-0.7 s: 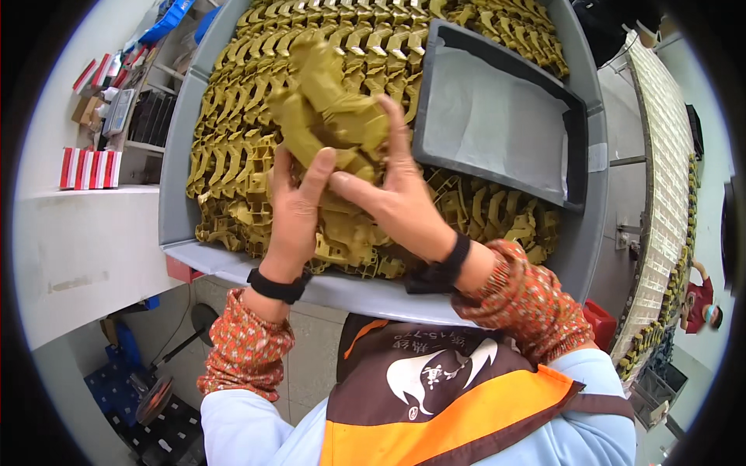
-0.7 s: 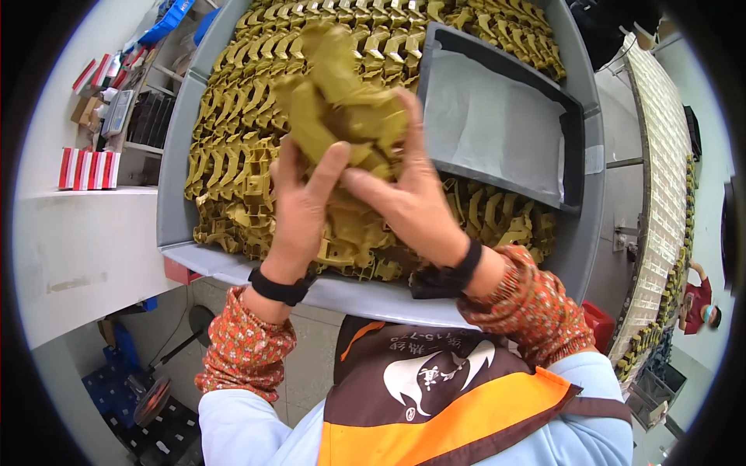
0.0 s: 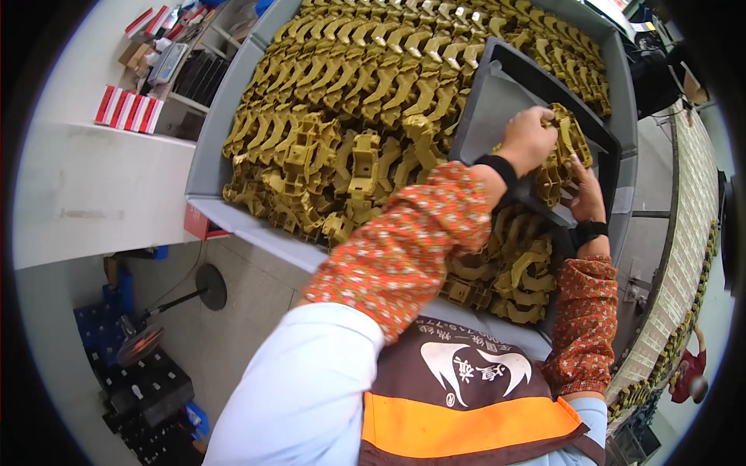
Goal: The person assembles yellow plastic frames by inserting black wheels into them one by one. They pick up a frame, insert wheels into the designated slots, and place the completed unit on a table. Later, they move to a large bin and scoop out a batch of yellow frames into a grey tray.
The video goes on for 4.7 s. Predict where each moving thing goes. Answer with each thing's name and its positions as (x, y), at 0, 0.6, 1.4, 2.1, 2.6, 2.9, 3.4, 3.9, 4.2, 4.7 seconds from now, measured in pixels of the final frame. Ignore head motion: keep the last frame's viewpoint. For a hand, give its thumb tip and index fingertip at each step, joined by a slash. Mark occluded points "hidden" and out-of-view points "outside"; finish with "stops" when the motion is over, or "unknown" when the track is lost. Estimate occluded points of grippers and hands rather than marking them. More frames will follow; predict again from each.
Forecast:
bunch of yellow plastic frames: (552, 157) (537, 149) (537, 149) hidden hidden hidden hidden hidden hidden hidden
bunch of yellow plastic frames: (338, 163) (332, 164) (336, 146) (557, 129) (576, 174) (574, 183) stops
left hand: (555, 132)/(551, 118) (304, 150)/(288, 141) (330, 161)/(323, 148) (558, 143)/(518, 97) (556, 150)/(547, 121) (500, 262)/(473, 227) (505, 243)/(475, 215) (519, 247)/(480, 218) (516, 253)/(478, 215) (500, 255)/(468, 222)
right hand: (574, 157)/(571, 156) (355, 178)/(387, 155) (332, 162)/(368, 147) (568, 161)/(585, 120) (592, 165)/(607, 147) (552, 261)/(558, 251) (502, 259)/(528, 237) (527, 244)/(555, 231) (517, 239)/(549, 227) (510, 243)/(534, 220)

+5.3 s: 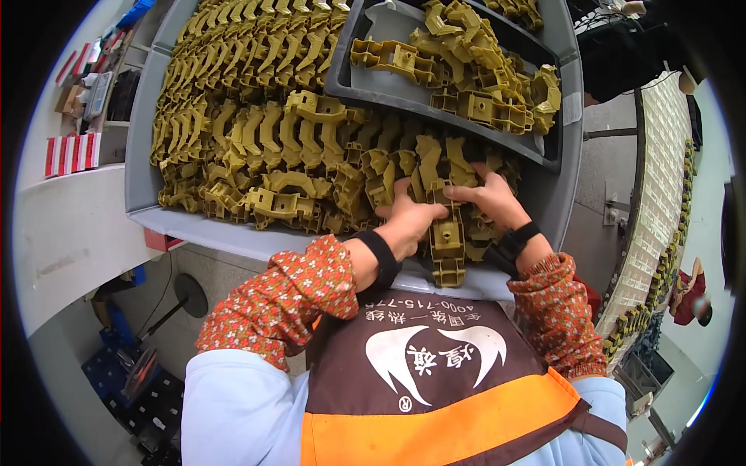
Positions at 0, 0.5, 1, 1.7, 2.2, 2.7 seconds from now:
bunch of yellow plastic frames: (437, 196) (431, 222) (437, 244) (372, 245) (441, 52) (433, 69)
left hand: (442, 209)/(416, 182) (439, 230)/(407, 213) (460, 247)/(423, 235) (379, 267)/(374, 247) (420, 53)/(407, 26) (392, 25)/outside
right hand: (449, 192)/(464, 170) (443, 204)/(452, 198) (471, 216)/(465, 213) (407, 234)/(405, 201) (459, 55)/(478, 43) (470, 79)/(483, 39)

